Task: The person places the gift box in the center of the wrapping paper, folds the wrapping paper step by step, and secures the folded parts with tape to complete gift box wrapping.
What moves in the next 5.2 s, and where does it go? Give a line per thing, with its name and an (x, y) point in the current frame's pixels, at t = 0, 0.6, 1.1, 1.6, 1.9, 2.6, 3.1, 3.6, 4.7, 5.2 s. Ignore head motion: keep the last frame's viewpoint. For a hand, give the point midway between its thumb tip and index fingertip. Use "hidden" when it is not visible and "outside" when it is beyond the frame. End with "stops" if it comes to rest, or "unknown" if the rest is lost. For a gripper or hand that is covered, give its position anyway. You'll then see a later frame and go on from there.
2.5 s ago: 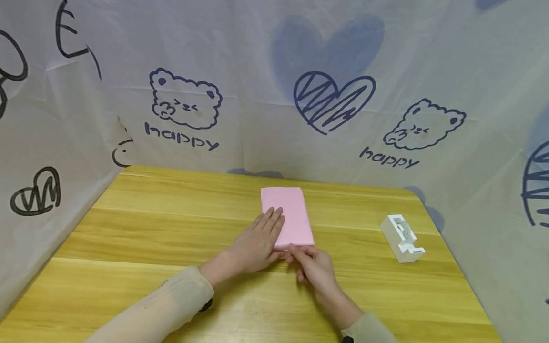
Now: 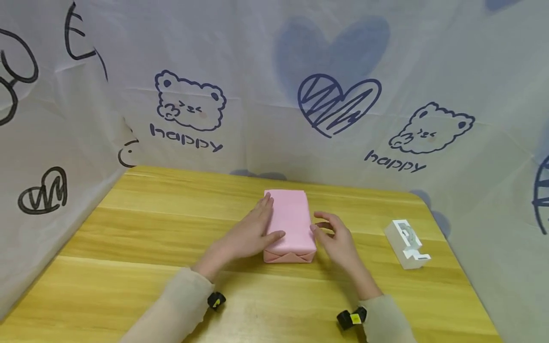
gift box in pink wrapping paper: (288, 226) (288, 226) (295, 212) (292, 218) stops
left hand: (276, 213) (272, 215) (273, 200) (273, 200) (275, 204) (274, 204) (277, 198) (293, 233) (291, 230) (289, 230)
right hand: (307, 219) (305, 216) (316, 204) (311, 206) (309, 211) (309, 207) (309, 207) (309, 206) (297, 228) (297, 224)

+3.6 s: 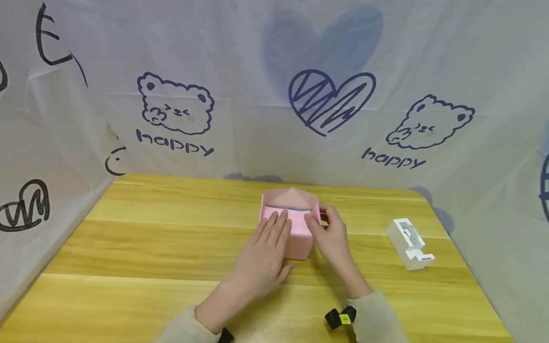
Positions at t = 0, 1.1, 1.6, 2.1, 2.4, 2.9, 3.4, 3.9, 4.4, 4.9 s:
right hand: (305, 208) (293, 232) (293, 228) (313, 220) (312, 225) (313, 219) (314, 210) (309, 209) (303, 214) (302, 214)

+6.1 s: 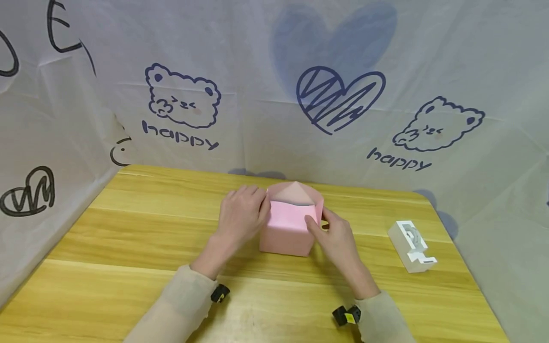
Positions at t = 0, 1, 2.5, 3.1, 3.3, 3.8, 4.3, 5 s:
left hand: (264, 199) (268, 204) (298, 230) stops
right hand: (304, 211) (310, 206) (308, 223) (306, 220) (305, 222) (309, 223) (310, 218) (307, 203)

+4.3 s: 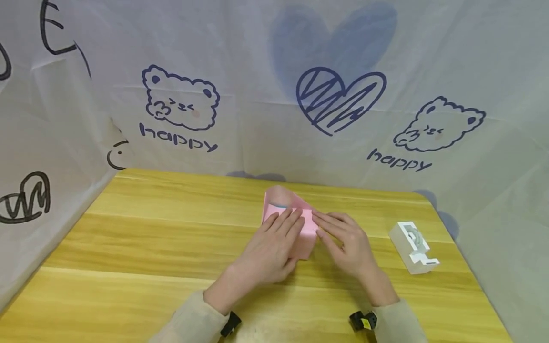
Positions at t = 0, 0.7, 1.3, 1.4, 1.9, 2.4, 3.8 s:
right hand: (312, 220) (308, 205) (304, 201) (303, 200) (299, 195) (296, 193) (298, 187)

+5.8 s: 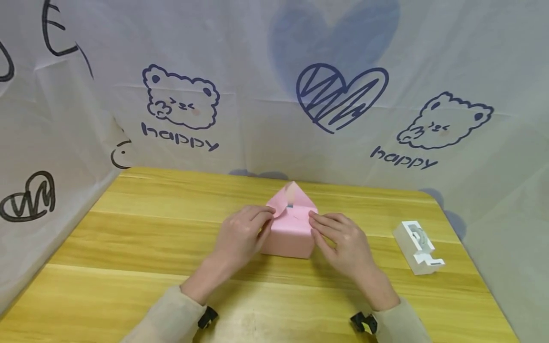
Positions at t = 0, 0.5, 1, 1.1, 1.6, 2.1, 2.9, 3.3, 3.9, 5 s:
left hand: (272, 216) (276, 224) (274, 223) (274, 222) (270, 224) (269, 226) (274, 200) (275, 200) (281, 197) (289, 194)
right hand: (307, 222) (305, 221) (290, 221) (288, 221) (285, 223) stops

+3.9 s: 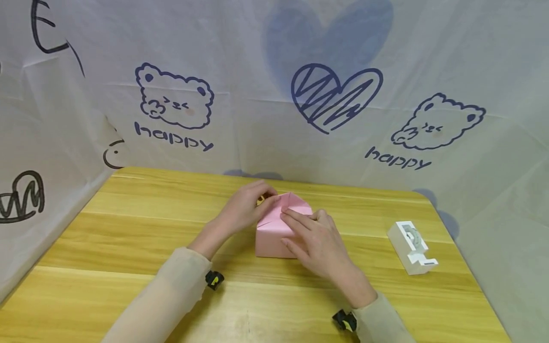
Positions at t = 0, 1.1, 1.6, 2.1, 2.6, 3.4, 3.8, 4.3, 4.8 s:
left hand: (276, 198) (284, 194) (286, 194) (287, 193) (288, 191) (275, 212) (275, 217) (272, 219) (275, 223)
right hand: (279, 225) (279, 225) (278, 224) (278, 224) (278, 224) (284, 222) (288, 217) (287, 224) (286, 224)

